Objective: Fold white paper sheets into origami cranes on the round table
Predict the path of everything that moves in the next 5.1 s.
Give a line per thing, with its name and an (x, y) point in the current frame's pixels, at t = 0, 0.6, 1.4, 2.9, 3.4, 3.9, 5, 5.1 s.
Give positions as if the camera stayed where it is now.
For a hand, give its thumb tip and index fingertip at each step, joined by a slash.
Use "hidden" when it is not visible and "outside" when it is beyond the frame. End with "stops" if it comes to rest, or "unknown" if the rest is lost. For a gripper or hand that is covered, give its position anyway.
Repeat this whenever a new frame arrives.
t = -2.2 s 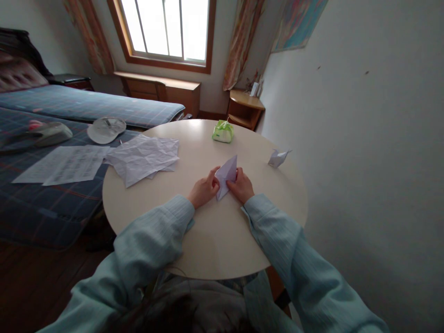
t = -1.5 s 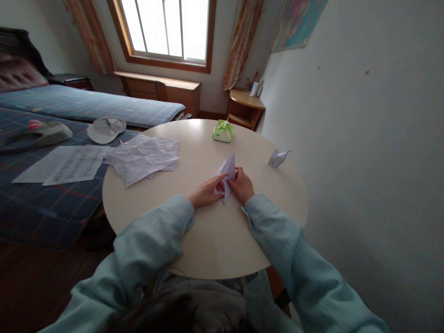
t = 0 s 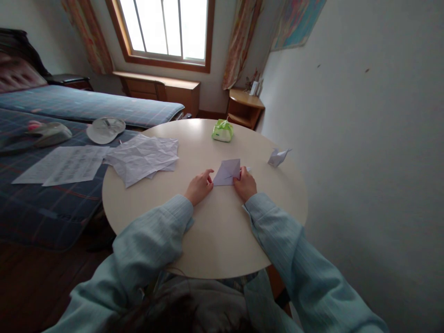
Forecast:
right hand: (236, 178)/(236, 171) (236, 176)/(236, 170) (221, 185)/(215, 185) (221, 188)/(211, 189) (221, 189)/(211, 188) stops

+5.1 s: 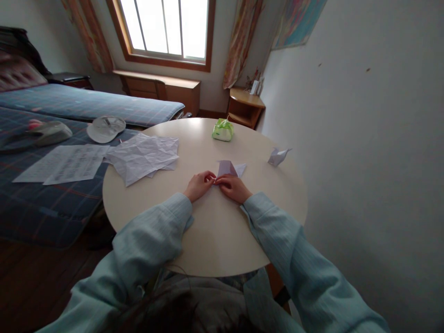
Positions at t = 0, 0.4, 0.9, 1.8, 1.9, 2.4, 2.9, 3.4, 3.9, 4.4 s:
partly folded white origami paper: (228, 169) (230, 168) (230, 167) (227, 168) (226, 168) (227, 168) (225, 172) (224, 170) (223, 174) (218, 180)
left hand: (214, 179)/(216, 178) (214, 184)/(219, 181) (217, 188)/(222, 188) (213, 182)/(219, 181) (213, 182)/(219, 181) (213, 184)/(218, 184) (213, 186)/(220, 185) (214, 185)/(221, 184) (212, 183)/(219, 181) (210, 179)/(211, 171)
right hand: (222, 186)/(213, 185) (224, 182)/(218, 182) (225, 182)/(220, 183) (224, 183)/(219, 184) (224, 184)/(218, 185) (224, 183)/(222, 181) (231, 177)/(229, 177) (227, 180)/(222, 180) (226, 181)/(222, 181) (222, 187)/(216, 188)

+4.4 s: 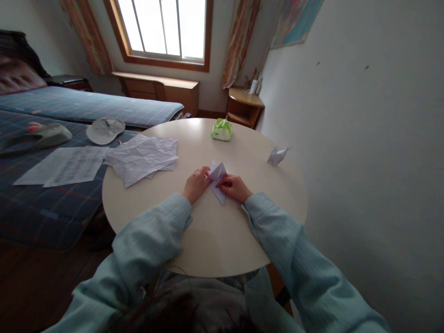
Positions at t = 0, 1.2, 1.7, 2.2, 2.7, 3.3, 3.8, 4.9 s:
left hand: (210, 179)/(211, 171) (211, 178)/(211, 177) (210, 179)/(211, 173) (210, 178)/(215, 178) (223, 192)/(220, 178) (212, 186)/(219, 177) (212, 184)/(220, 178) (214, 182)/(220, 181)
right hand: (222, 187)/(216, 188) (226, 180)/(222, 175) (226, 179)/(224, 170) (226, 180)/(221, 174) (225, 181)/(220, 177) (231, 176)/(226, 175) (220, 183)/(219, 182) (222, 181)/(219, 180)

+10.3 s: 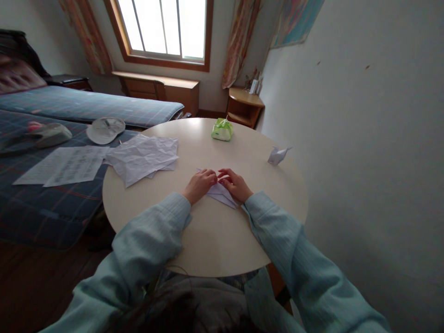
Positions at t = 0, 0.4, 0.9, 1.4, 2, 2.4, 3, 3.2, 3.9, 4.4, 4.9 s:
partly folded white origami paper: (219, 191) (219, 191) (218, 190) (218, 191) (212, 165) (206, 169) (215, 188) (215, 189) (216, 189) (214, 180) (215, 182)
left hand: (216, 182)/(216, 182) (217, 188)/(219, 183) (215, 189)/(218, 183) (215, 188)/(218, 184) (208, 167)/(206, 166) (204, 166)/(199, 165) (221, 181)/(218, 180) (220, 177)/(217, 180) (223, 180)/(216, 182) (216, 177)/(209, 175) (219, 179)/(210, 176)
right hand: (223, 181)/(217, 173) (226, 179)/(221, 173) (225, 180)/(221, 175) (226, 179)/(221, 174) (242, 164)/(238, 163) (242, 166)/(237, 172) (218, 182)/(222, 184) (217, 182)/(223, 185) (221, 182)/(223, 184) (223, 175)/(228, 179) (220, 179)/(225, 187)

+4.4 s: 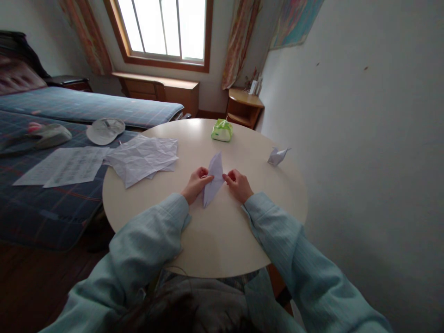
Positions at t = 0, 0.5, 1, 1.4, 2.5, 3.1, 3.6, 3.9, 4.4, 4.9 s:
left hand: (215, 177)/(209, 175) (219, 180)/(210, 177) (220, 182)/(213, 178) (219, 183)/(212, 178) (219, 179)/(220, 177) (215, 175)/(218, 174) (219, 180)/(220, 173) (219, 175)/(217, 175) (216, 173)/(214, 177) (218, 175)/(211, 176)

